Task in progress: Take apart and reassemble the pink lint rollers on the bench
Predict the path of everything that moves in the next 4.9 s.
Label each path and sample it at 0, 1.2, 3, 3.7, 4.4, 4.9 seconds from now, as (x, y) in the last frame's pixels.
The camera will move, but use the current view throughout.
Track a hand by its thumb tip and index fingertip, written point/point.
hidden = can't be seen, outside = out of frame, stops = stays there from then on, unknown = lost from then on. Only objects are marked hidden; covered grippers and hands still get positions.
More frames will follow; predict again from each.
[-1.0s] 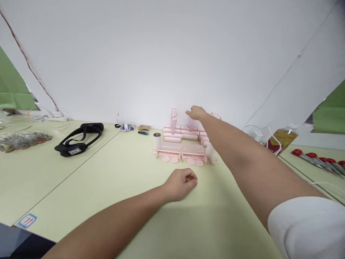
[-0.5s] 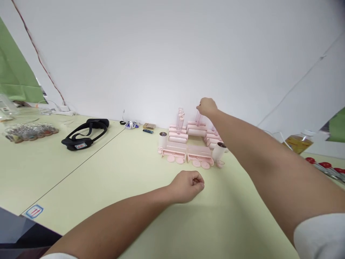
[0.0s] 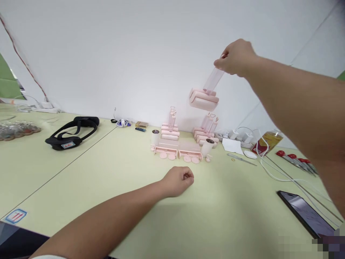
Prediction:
bunch of pink lint rollers: (206, 94) (230, 133) hidden (206, 129) (201, 135) hidden
right hand: (219, 65)/(221, 66) (238, 111)/(237, 112) unknown

